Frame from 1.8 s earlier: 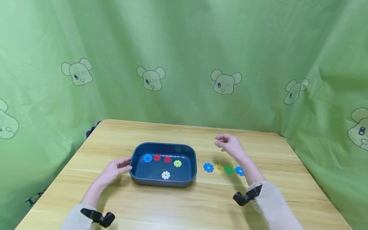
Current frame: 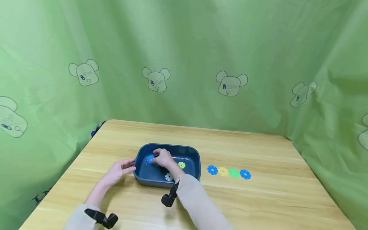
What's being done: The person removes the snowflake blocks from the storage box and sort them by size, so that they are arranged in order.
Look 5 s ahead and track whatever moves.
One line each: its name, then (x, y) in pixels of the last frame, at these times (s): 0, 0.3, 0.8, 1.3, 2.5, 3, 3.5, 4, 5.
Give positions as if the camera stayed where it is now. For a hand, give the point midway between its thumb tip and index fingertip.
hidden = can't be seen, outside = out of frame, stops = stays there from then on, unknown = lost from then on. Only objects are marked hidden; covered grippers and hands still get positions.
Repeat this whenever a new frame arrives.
blue snowflake block: (150, 159) (150, 159) (150, 164) (153, 166) (183, 157) (218, 163) (246, 170) (256, 173) (256, 175)
right hand: (161, 155) (160, 157) (160, 163) (164, 162) (194, 154) (229, 160) (257, 167) (267, 171) (268, 173)

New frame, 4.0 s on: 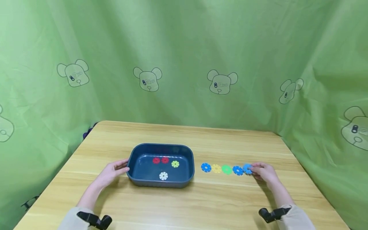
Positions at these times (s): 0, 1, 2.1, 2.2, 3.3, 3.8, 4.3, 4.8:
right hand: (258, 167) (259, 169) (257, 161) (255, 158) (191, 153) (174, 167) (173, 171) (173, 174)

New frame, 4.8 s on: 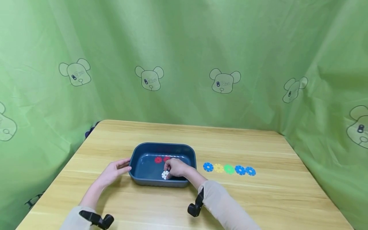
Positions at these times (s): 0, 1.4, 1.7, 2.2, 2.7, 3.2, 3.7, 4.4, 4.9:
white snowflake block: (166, 174) (190, 146) (211, 145) (245, 149) (259, 162) (259, 170) stops
right hand: (175, 174) (200, 144) (221, 143) (254, 148) (269, 161) (271, 169) (271, 170) (260, 153) (234, 143)

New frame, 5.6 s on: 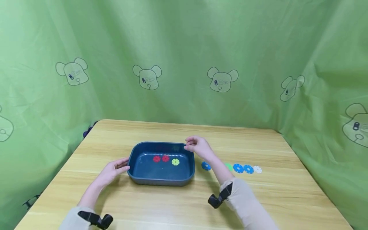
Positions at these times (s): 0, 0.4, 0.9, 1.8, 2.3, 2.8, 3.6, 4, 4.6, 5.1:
yellow-green snowflake block: (175, 162) (175, 162) (175, 162) (173, 163) (173, 163) (170, 162) (186, 149) (208, 149) (245, 155) (265, 164)
right hand: (194, 144) (183, 149) (182, 155) (183, 163) (183, 163) (180, 159) (196, 147) (219, 147) (253, 154) (273, 165)

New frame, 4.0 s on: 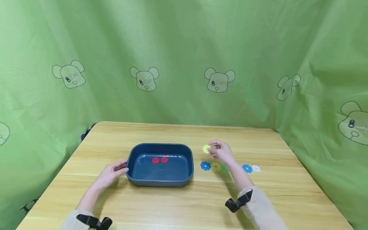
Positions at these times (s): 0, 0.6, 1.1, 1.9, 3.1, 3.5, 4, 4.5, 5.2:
yellow-green snowflake block: (206, 149) (243, 155) (263, 163) (264, 168) hidden (264, 169) stops
right hand: (217, 147) (252, 154) (271, 164) (276, 168) (262, 155) (234, 146) (199, 145) (176, 151) (173, 158)

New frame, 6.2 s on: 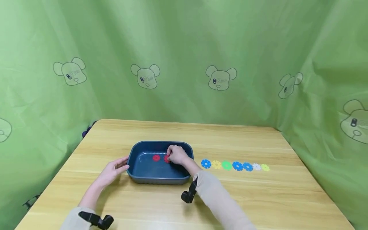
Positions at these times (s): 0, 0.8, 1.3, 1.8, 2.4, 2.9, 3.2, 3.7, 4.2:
red snowflake block: (167, 159) (187, 140) (219, 145) (255, 155) (274, 167) stops
right hand: (178, 156) (198, 139) (230, 144) (263, 153) (283, 166) (285, 167) (285, 166) (269, 154) (237, 143)

